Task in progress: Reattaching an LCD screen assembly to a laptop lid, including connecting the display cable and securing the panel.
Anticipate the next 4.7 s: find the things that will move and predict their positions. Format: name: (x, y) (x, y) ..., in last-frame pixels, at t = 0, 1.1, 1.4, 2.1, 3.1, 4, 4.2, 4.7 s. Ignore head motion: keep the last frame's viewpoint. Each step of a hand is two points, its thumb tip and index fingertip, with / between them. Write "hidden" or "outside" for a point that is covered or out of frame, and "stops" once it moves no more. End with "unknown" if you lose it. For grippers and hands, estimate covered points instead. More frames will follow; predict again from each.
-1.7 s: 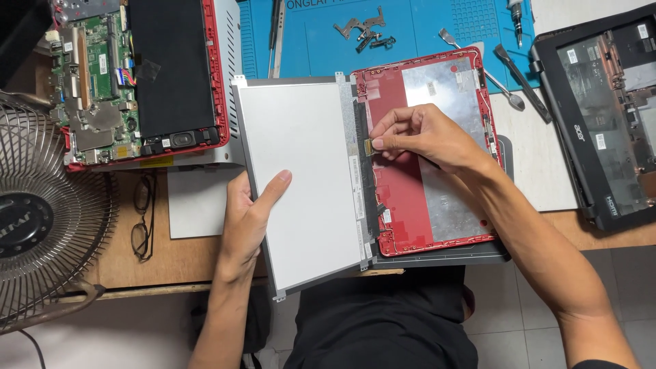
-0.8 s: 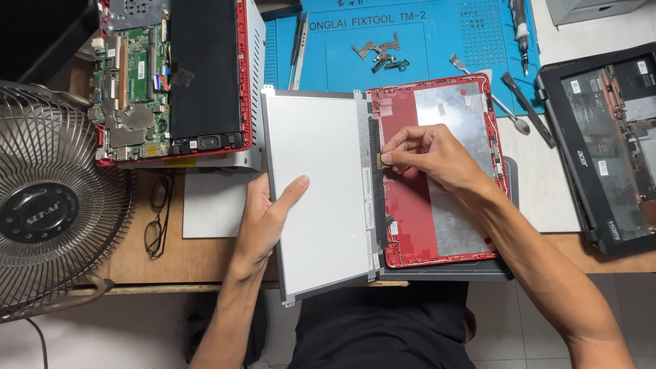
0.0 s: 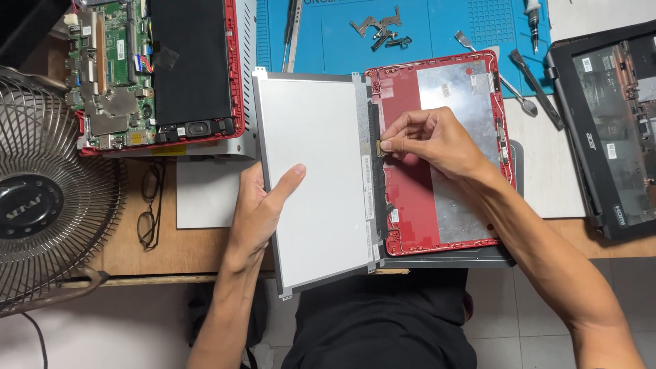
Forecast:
LCD screen panel: (318, 178) (316, 179) (318, 183) (322, 179) (340, 174) (461, 159) (460, 158) (455, 157)
left hand: (306, 159)/(302, 181) (298, 159)/(295, 172) (301, 160)/(297, 174) (306, 163)/(303, 182) (328, 153)/(324, 184) (429, 177)/(436, 147) (422, 182)/(432, 147) (423, 190)/(428, 150)
right hand: (382, 150)/(381, 139) (382, 150)/(380, 140) (384, 151)/(381, 140) (380, 152)/(381, 133) (387, 151)/(378, 133) (547, 94)/(463, 98) (535, 100)/(482, 102) (494, 134)/(490, 110)

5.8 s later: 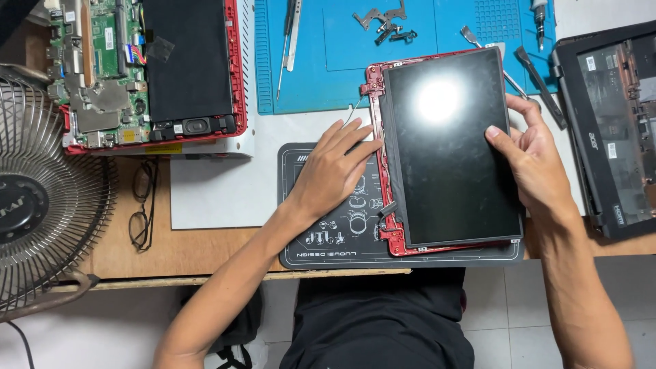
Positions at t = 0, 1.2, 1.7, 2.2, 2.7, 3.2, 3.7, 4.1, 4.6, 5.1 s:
left hand: (364, 162)/(381, 143) (366, 164)/(385, 144) (366, 164)/(385, 146) (363, 172)/(383, 161) (362, 170)/(380, 163) (365, 172)/(381, 163) (369, 173)/(380, 167) (376, 186)/(387, 177) (376, 187)/(384, 183) (394, 206)/(391, 193)
right hand: (490, 130)/(496, 97) (428, 145)/(433, 99) (416, 157)/(422, 107) (422, 155)/(425, 111) (394, 201)/(384, 179) (394, 204)/(393, 189) (397, 210)/(393, 196) (388, 219)/(385, 203) (390, 227)/(390, 202) (501, 180)/(510, 155)

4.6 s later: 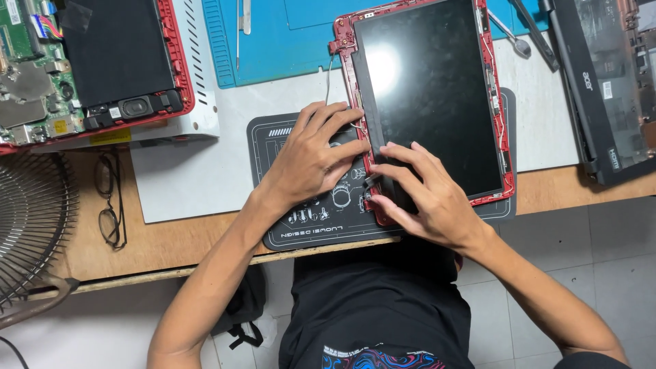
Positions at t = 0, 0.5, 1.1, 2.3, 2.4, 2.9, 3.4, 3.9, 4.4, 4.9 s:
LCD screen panel: (427, 105) (426, 107) (427, 104) (429, 105) (427, 104) (428, 104) (429, 108) (433, 110) (441, 92) (425, 73)
red laptop lid: (424, 107) (424, 109) (424, 106) (426, 107) (425, 106) (425, 106) (426, 110) (430, 112) (440, 94) (422, 78)
left hand: (356, 154)/(365, 148) (376, 173)/(372, 159) (368, 193)/(356, 192) (346, 159)/(369, 148) (344, 159)/(367, 149) (363, 176)/(369, 151) (354, 165)/(359, 135) (352, 166)/(361, 134) (344, 173)/(365, 149) (284, 132)/(278, 95)
right hand: (375, 196)/(372, 168) (489, 132)/(498, 102) (387, 206)/(385, 202) (370, 220)/(381, 200) (377, 220)/(382, 200) (502, 123)/(519, 103) (506, 105)/(520, 86) (502, 91)/(502, 92) (517, 68)/(511, 55) outside

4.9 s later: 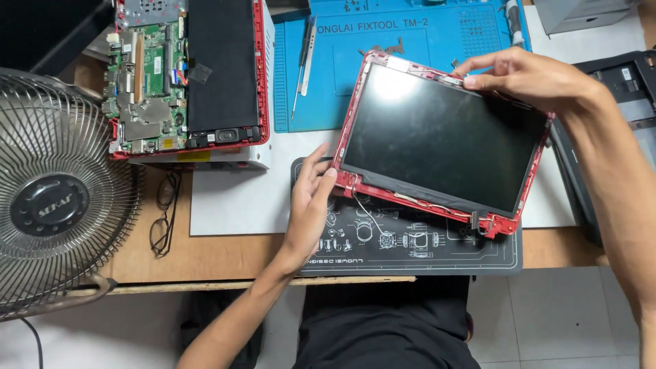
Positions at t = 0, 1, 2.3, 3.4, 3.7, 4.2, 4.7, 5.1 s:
LCD screen panel: (443, 139) (414, 127) stops
red laptop lid: (441, 142) (414, 130) stops
metal laptop hinge: (373, 49) (373, 49) (373, 54) (342, 182) (343, 184) (345, 188) stops
left hand: (331, 170)/(327, 143) (339, 204)/(339, 159) (329, 184)/(337, 155) (315, 175)/(336, 167) (312, 175)/(333, 166) (314, 174)/(332, 166) (325, 183)/(348, 175) (336, 190)/(354, 177)
right hand: (465, 83)/(455, 86) (409, 73)/(411, 76) (386, 64)/(386, 59) (351, 203)/(342, 199) (354, 207)/(343, 202) stops

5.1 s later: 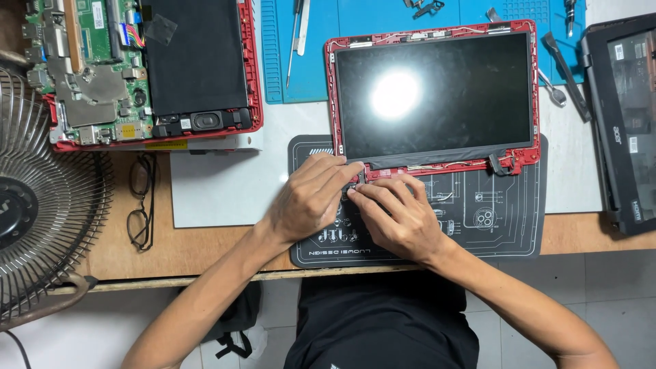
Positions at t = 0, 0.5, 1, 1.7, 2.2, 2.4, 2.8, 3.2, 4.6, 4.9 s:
black screwdriver with blue cap: (295, 18) (295, 18) (295, 18) (309, 13) (325, 11) (327, 8) outside outside outside outside
left hand: (344, 177)/(367, 165) (340, 179)/(365, 165) (337, 176)/(360, 167) (338, 182)/(360, 168) (337, 182)/(361, 169) (335, 182)/(360, 170) (337, 181)/(361, 168) (335, 181)/(360, 166) (334, 170)/(355, 154) (336, 166)/(356, 151)
right hand: (364, 199)/(351, 194) (370, 194)/(368, 191) (361, 107)/(370, 112) (298, 42)/(303, 42) (305, 30)/(307, 32) (303, 28)/(284, 27) (416, 8)/(397, 2) outside outside outside

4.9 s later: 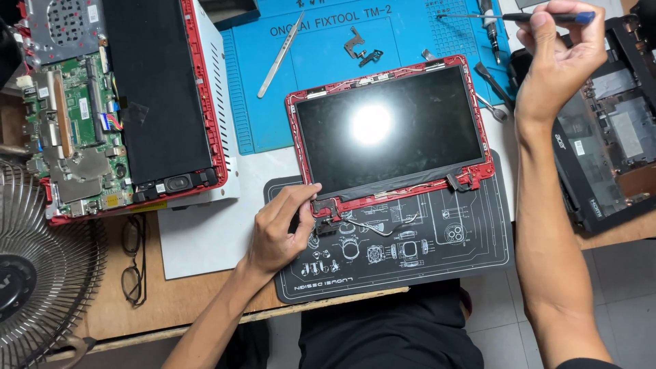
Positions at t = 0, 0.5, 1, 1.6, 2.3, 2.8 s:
black screwdriver with blue cap: (521, 16) (395, 127) (377, 145) (377, 146) (384, 141) (337, 223)
tiny screw: (440, 15) (322, 169) (309, 182) (306, 183) hidden hidden
left hand: (304, 203)/(318, 187) (311, 194)/(302, 174) (306, 190)/(308, 182) (306, 190)/(307, 187) (308, 190)/(307, 186) (307, 192)/(308, 191)
right hand: (544, 8)/(549, 13) (422, 112)/(430, 94) (405, 136)/(414, 122) (408, 138)/(419, 125) (412, 124)/(430, 106) (372, 207)/(381, 210)

